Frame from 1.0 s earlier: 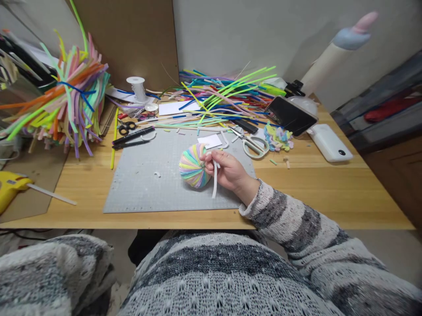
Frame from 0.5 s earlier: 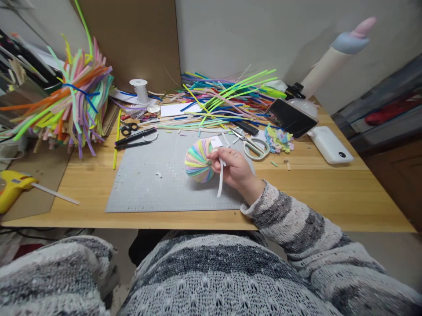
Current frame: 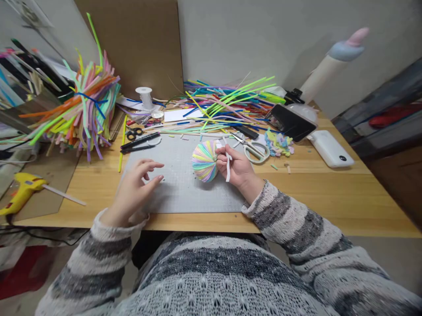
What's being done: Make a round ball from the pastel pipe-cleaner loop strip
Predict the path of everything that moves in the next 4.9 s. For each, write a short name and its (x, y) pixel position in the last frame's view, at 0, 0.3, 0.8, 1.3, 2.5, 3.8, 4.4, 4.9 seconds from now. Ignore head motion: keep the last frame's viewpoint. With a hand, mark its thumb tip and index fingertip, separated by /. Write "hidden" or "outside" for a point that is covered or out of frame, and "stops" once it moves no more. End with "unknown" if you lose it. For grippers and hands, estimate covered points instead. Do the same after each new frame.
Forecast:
pastel pipe-cleaner ball with white tie: (205, 162) (204, 164) (205, 162) (195, 166) (184, 156) (204, 154) (200, 166) (204, 167)
left hand: (161, 174)/(161, 166) (162, 174)/(160, 176) (216, 172)/(214, 150) (191, 173)/(203, 164) (200, 166)/(200, 166) (198, 165)/(202, 166) (196, 158)/(191, 162) (200, 161)/(193, 164)
right hand: (222, 142)/(221, 150) (220, 144)/(219, 151) (216, 151)/(211, 153) (205, 167)/(202, 174) (205, 168)/(204, 177) (203, 187)/(197, 184) (200, 164)/(200, 162) (202, 164)/(206, 153)

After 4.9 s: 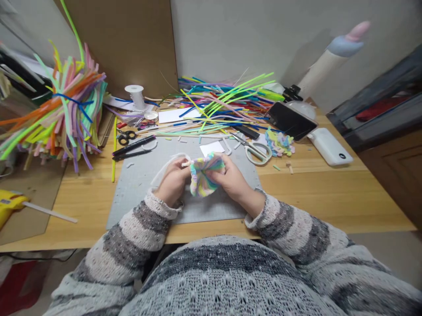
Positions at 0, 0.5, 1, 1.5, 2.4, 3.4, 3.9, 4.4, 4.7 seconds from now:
pastel pipe-cleaner ball with white tie: (206, 174) (205, 181) (203, 190) (201, 191) (199, 176) (207, 170) (206, 165) (212, 178) (212, 177)
left hand: (202, 168)/(195, 171) (203, 173)/(197, 175) (204, 181)/(198, 182) (205, 181)/(198, 181) (198, 166)/(188, 169) (202, 176)/(208, 180) (203, 180)/(209, 181) (202, 181)/(208, 183) (199, 178)/(206, 180)
right hand: (205, 172)/(208, 158) (205, 178)/(204, 167) (204, 184)/(205, 179) (207, 182)/(207, 186) (199, 180)/(196, 172) (207, 176)/(199, 170) (210, 181)/(202, 172) (218, 158)/(209, 163) (220, 152)/(207, 162)

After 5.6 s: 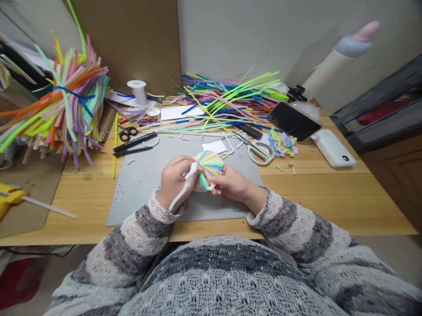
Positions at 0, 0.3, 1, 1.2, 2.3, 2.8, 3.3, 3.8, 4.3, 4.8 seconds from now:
pastel pipe-cleaner ball with white tie: (208, 169) (206, 170) (204, 170) (201, 168) (196, 162) (200, 164) (203, 165) (207, 167) stops
left hand: (200, 167)/(200, 172) (198, 166)/(196, 171) (196, 163)/(193, 169) (193, 161)/(189, 169) (189, 164)/(188, 173) (193, 164)/(191, 173) (195, 161)/(195, 165) (200, 165)/(199, 169) (199, 168)/(202, 170) (201, 173)/(208, 179)
right hand: (206, 180)/(206, 180) (204, 181)/(204, 178) (205, 177)/(203, 177) (208, 173)/(204, 176) (206, 172)/(204, 177) (209, 171)/(211, 180) (208, 173)/(205, 177) (208, 171)/(206, 177) (214, 166)/(206, 164) (208, 171)/(205, 171)

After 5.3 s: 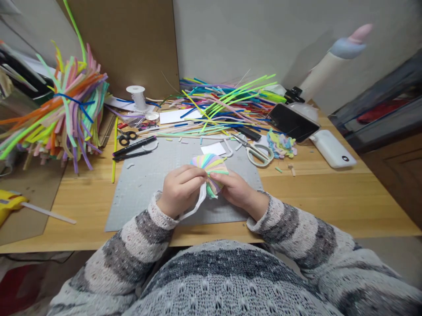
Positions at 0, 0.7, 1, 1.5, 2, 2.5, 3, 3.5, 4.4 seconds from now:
pastel pipe-cleaner ball with white tie: (210, 172) (212, 174) (209, 173) (212, 176) (212, 175) (216, 180) (213, 176) (209, 173) (200, 172)
left hand: (202, 179)/(210, 185) (206, 182)/(209, 188) (205, 181)/(208, 186) (205, 182)/(210, 187) (202, 179)/(207, 184) (205, 184)/(212, 189) (198, 178)/(206, 183) (195, 176)/(204, 181) (192, 163)/(190, 168)
right hand: (208, 175)/(204, 173) (210, 176)/(206, 174) (209, 177)/(204, 173) (222, 156)/(218, 164) (218, 164)/(215, 168) (218, 164)/(217, 170) (223, 159)/(215, 173) (219, 164)/(210, 175) (227, 161)/(213, 181)

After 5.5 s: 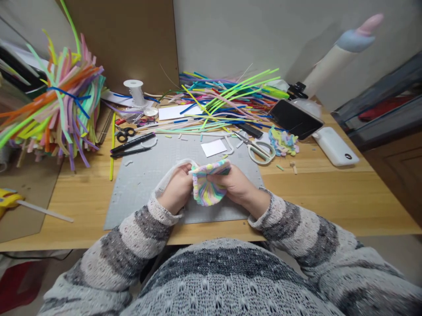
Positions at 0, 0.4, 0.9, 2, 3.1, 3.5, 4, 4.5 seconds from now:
pastel pipe-cleaner ball with white tie: (209, 183) (204, 167) (197, 162) (202, 173) (206, 177) (204, 173) (208, 178) (207, 177)
left hand: (209, 174)/(207, 176) (193, 162)/(189, 167) (196, 169)/(196, 177) (201, 173)/(198, 180) (203, 174)/(199, 179) (204, 173)/(201, 181) (204, 174)/(205, 176) (207, 175)/(205, 179)
right hand: (206, 179)/(207, 172) (221, 160)/(223, 151) (209, 186)/(203, 177) (208, 178)/(207, 180) (205, 177)/(201, 172) (205, 173)/(212, 185) (210, 171)/(213, 185) (211, 173)/(210, 184)

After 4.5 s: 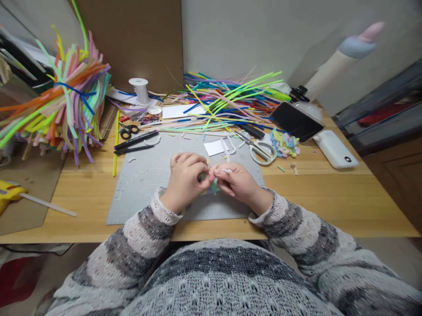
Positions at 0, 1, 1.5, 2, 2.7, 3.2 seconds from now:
pastel pipe-cleaner ball with white tie: (210, 176) (204, 161) (194, 163) (204, 171) (211, 175) (209, 180)
left hand: (209, 173)/(207, 177) (212, 171)/(211, 175) (190, 153)/(187, 156) (205, 165)/(202, 164) (210, 170)/(203, 171) (211, 172)/(203, 174)
right hand: (214, 171)/(213, 182) (214, 176)/(221, 190) (230, 175)/(242, 161) (213, 171)/(224, 152) (207, 171)/(215, 165) (212, 173)/(211, 172)

